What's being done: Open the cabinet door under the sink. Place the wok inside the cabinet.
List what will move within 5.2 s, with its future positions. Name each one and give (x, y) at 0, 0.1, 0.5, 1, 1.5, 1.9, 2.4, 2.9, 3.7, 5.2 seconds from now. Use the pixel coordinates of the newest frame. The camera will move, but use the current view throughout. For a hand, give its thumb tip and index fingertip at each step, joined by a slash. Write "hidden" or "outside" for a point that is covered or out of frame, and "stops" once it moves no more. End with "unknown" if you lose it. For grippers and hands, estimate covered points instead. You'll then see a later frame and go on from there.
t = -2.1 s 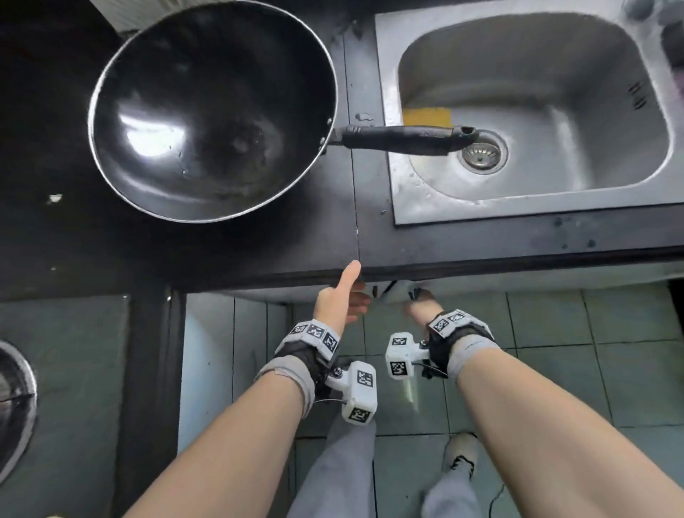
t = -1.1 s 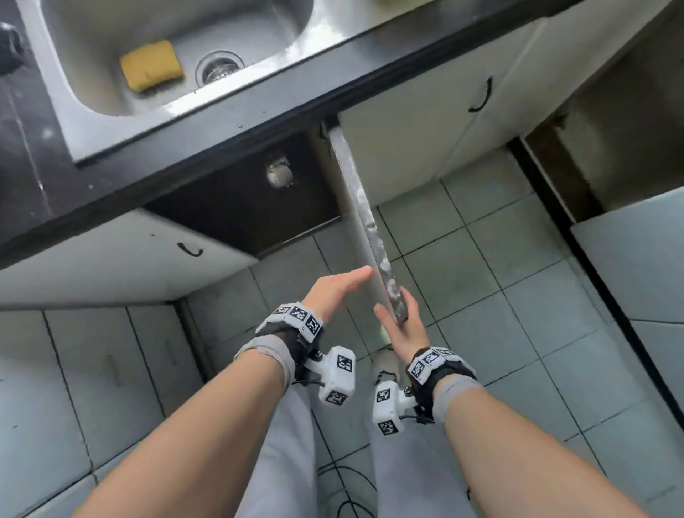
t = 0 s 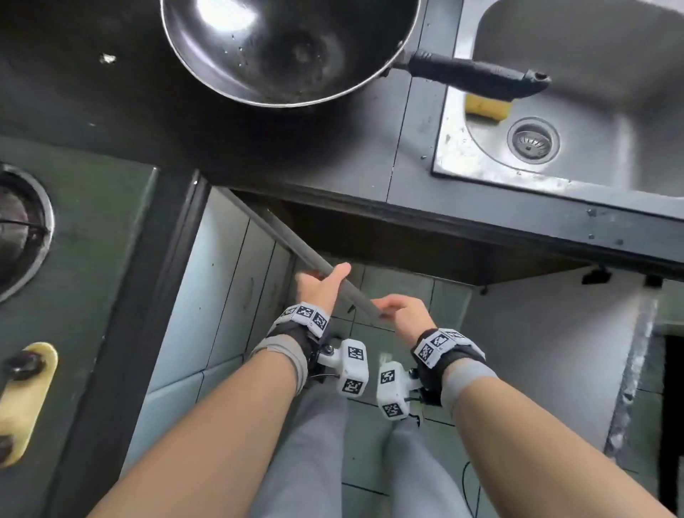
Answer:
black wok: (291, 37) (291, 37) (291, 37) (291, 37) (291, 37) (291, 37) outside outside (258, 331) (369, 218)
plain white cabinet door: (301, 252) (288, 258) (263, 269) (230, 289) stops
left hand: (350, 261)/(326, 274) (330, 291)/(313, 293) (254, 346)/(243, 364) (380, 338)/(383, 345) (457, 316)/(456, 316) (333, 225)/(340, 227) (395, 112)/(396, 159) (400, 171)/(396, 183) outside (374, 292)/(368, 295)
right hand: (399, 323)/(368, 310) (378, 346)/(355, 339) (329, 367)/(318, 359) (498, 376)/(521, 373) (538, 356)/(535, 349) (435, 188)/(430, 189) (471, 68)/(474, 99) (378, 119)/(386, 165) outside (358, 272)/(361, 274)

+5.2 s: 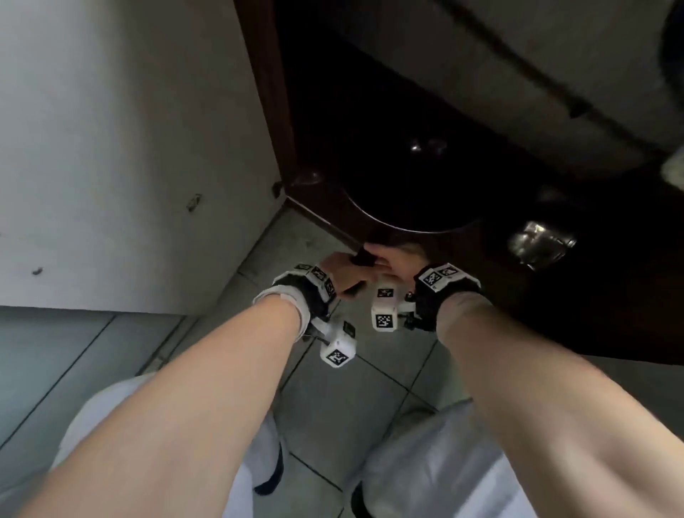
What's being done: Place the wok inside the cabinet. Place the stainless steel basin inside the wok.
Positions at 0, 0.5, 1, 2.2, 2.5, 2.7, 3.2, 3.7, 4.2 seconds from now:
black wok: (415, 171) (431, 171) (434, 171) (425, 170) (436, 173) (436, 174) (437, 176) (436, 175) (429, 177)
stainless steel basin: (541, 241) (541, 241) (545, 236) (496, 152) (430, 171) (433, 165) (438, 164) (437, 165) (436, 170)
left hand: (382, 284)/(370, 287) (401, 259)/(396, 257) (413, 268)/(401, 267) (404, 246)/(395, 257) (394, 260)/(391, 257) (394, 260)/(392, 258) (396, 262)/(391, 259) (399, 259)/(393, 255) (406, 259)/(405, 263)
right hand: (363, 247)/(365, 255) (402, 232)/(403, 239) (551, 265)/(577, 283) (458, 195)/(469, 195) (412, 203)/(430, 199) (419, 211)/(423, 200) (420, 210)/(424, 204) (428, 219)/(435, 211) (430, 262)/(442, 269)

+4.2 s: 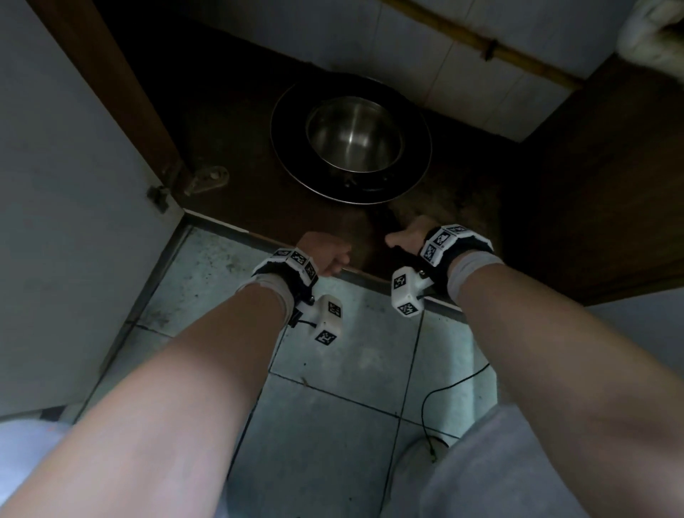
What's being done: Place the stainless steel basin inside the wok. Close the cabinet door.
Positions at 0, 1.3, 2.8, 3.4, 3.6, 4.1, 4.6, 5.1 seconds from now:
black wok: (351, 139) (362, 143) (358, 122) (358, 122) (358, 122) (358, 122) hidden hidden
white cabinet door with foil-covered edge: (647, 326) (647, 326) (647, 326) (647, 326) (647, 326) (647, 326) outside outside
left hand: (348, 246)/(349, 252) (313, 200)/(299, 177) (327, 196)/(321, 184) (294, 213)/(305, 210) (288, 209)/(290, 216) unknown
right hand: (378, 242)/(397, 249) (415, 187)/(421, 164) (443, 206)/(460, 194) (382, 244)/(380, 250) (406, 266)/(410, 270) unknown

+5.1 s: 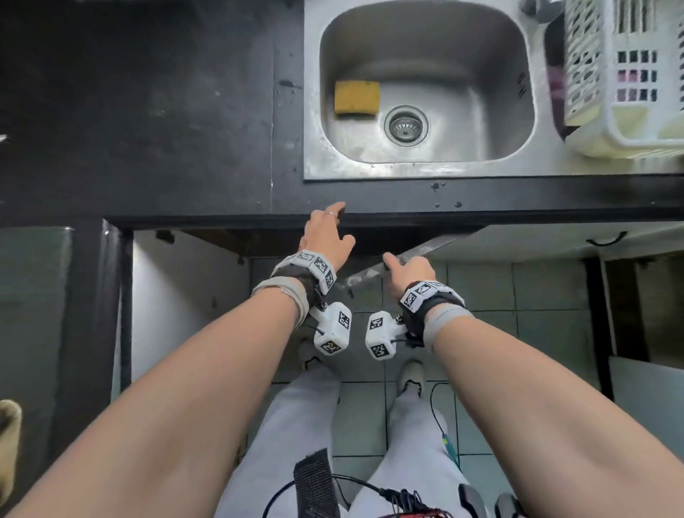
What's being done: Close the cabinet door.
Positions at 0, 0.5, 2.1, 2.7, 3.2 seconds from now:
white cabinet door with foil-covered edge: (411, 256) (399, 251) (406, 237) stops
plain white cabinet door: (182, 294) (182, 294) (197, 243) (195, 240) (222, 234)
left hand: (346, 236)/(342, 204) (254, 249)/(247, 226) (226, 241)/(226, 242) (211, 207)/(241, 227) (268, 197)/(287, 228)
right hand: (388, 257)/(402, 274) (329, 270)/(355, 257) (272, 260)/(301, 268) (299, 246)/(308, 248) (345, 243)/(352, 250)

